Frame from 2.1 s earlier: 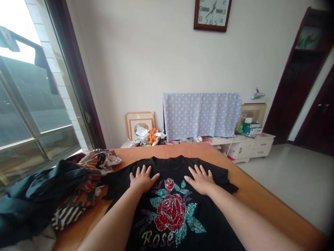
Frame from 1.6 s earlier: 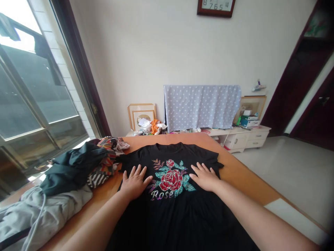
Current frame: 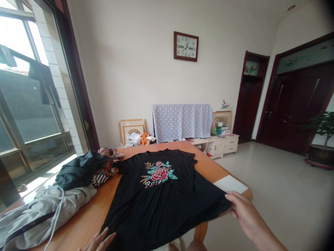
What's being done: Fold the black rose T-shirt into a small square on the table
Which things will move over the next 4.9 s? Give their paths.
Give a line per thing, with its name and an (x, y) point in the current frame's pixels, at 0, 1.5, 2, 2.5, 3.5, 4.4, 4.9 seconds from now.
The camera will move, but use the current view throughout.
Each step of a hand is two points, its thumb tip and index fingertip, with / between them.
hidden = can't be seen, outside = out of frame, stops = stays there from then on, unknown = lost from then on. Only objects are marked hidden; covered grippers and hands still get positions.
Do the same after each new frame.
black rose T-shirt: (159, 195) (156, 187) (158, 178) (160, 178) (159, 177) (159, 176) (162, 173)
right hand: (227, 197)/(229, 202) (176, 177)/(177, 181) (167, 177)/(167, 173) (168, 177)/(167, 173) (167, 175)/(167, 172) (174, 160)/(173, 159) (189, 152)/(193, 152)

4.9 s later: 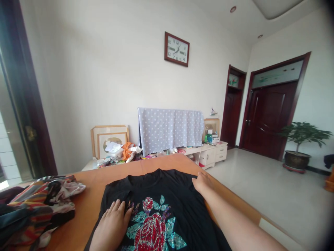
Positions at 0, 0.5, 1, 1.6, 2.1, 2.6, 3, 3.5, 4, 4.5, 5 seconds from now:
black rose T-shirt: (154, 227) (153, 232) (151, 236) (151, 239) outside outside outside (151, 237) (153, 240) outside hidden
left hand: (130, 213)/(125, 203) (131, 212)/(125, 203) (131, 211)/(125, 204) (131, 212)/(125, 204) (130, 215)/(125, 206) outside (90, 241)/(87, 241) (108, 194)/(106, 196) unknown
right hand: (194, 178)/(199, 176) (190, 176)/(192, 176) (162, 180)/(165, 181) (163, 194)/(165, 185) (178, 201)/(177, 195) (200, 227)/(197, 226) (190, 207)/(189, 210) (170, 174)/(171, 175) (165, 175)/(166, 177) (181, 192)/(180, 183) outside

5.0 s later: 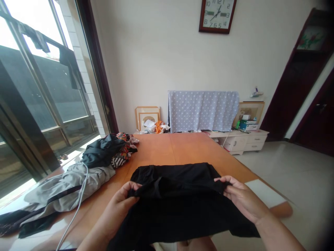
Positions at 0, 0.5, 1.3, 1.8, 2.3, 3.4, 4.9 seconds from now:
black rose T-shirt: (178, 204) (178, 206) (180, 206) (176, 196) (177, 194) (173, 194) (170, 180)
left hand: (139, 198)/(138, 193) (133, 223)/(139, 213) (134, 183)/(131, 191) (140, 165)/(138, 167) (137, 166)/(137, 168) (127, 169)/(127, 173) (134, 161)/(136, 155)
right hand: (223, 188)/(220, 182) (227, 201)/(222, 193) (228, 188)/(226, 191) (206, 164)/(209, 168) (210, 163)/(210, 167) (209, 164)/(209, 168) (197, 155)/(197, 153)

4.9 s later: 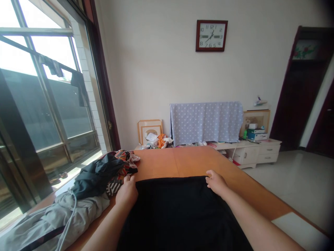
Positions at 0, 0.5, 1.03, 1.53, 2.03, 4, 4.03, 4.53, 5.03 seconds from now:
black rose T-shirt: (177, 215) (174, 220) (174, 226) (172, 228) (176, 231) (166, 236) (165, 236) (155, 233) (155, 233)
left hand: (133, 188)/(136, 180) (153, 199)/(148, 191) (164, 219)/(157, 205) (160, 225)/(153, 210) (146, 240)/(137, 219) (155, 234)/(147, 214) (155, 234)/(147, 214) unknown
right hand: (208, 178)/(207, 174) (218, 197)/(226, 208) (231, 219)/(236, 224) (243, 234)/(246, 235) (237, 239)/(229, 220) (212, 211)/(205, 201) (208, 212)/(200, 200) (178, 227)/(178, 206) (175, 213)/(174, 207)

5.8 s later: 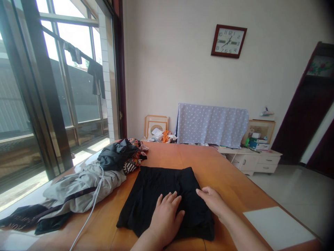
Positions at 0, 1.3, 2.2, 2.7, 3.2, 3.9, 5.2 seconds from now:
black rose T-shirt: (166, 201) (166, 199) (175, 196) (177, 198) (177, 198) (180, 199) (181, 197)
left hand: (182, 210)/(182, 197) (177, 210)/(179, 203) (229, 201)/(221, 191) (225, 217)/(229, 210) (218, 208)/(222, 206) (162, 189)/(157, 181) (151, 170)/(149, 170)

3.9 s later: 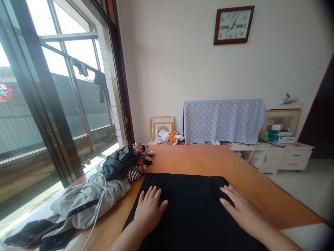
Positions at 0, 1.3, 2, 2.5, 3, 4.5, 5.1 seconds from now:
black rose T-shirt: (188, 213) (190, 209) (193, 239) (196, 247) (188, 235) (185, 236) (189, 238)
left hand: (166, 202)/(161, 191) (154, 178)/(153, 178) outside/(132, 242) (129, 233)/(130, 227) (137, 210)/(141, 208) (119, 210)/(121, 211) (131, 220)/(132, 218)
right hand: (224, 203)/(221, 192) (222, 182)/(219, 180) (268, 248)/(256, 233) (268, 240)/(258, 230) (230, 200)/(226, 192) (229, 205)/(228, 200) (232, 207)/(230, 204)

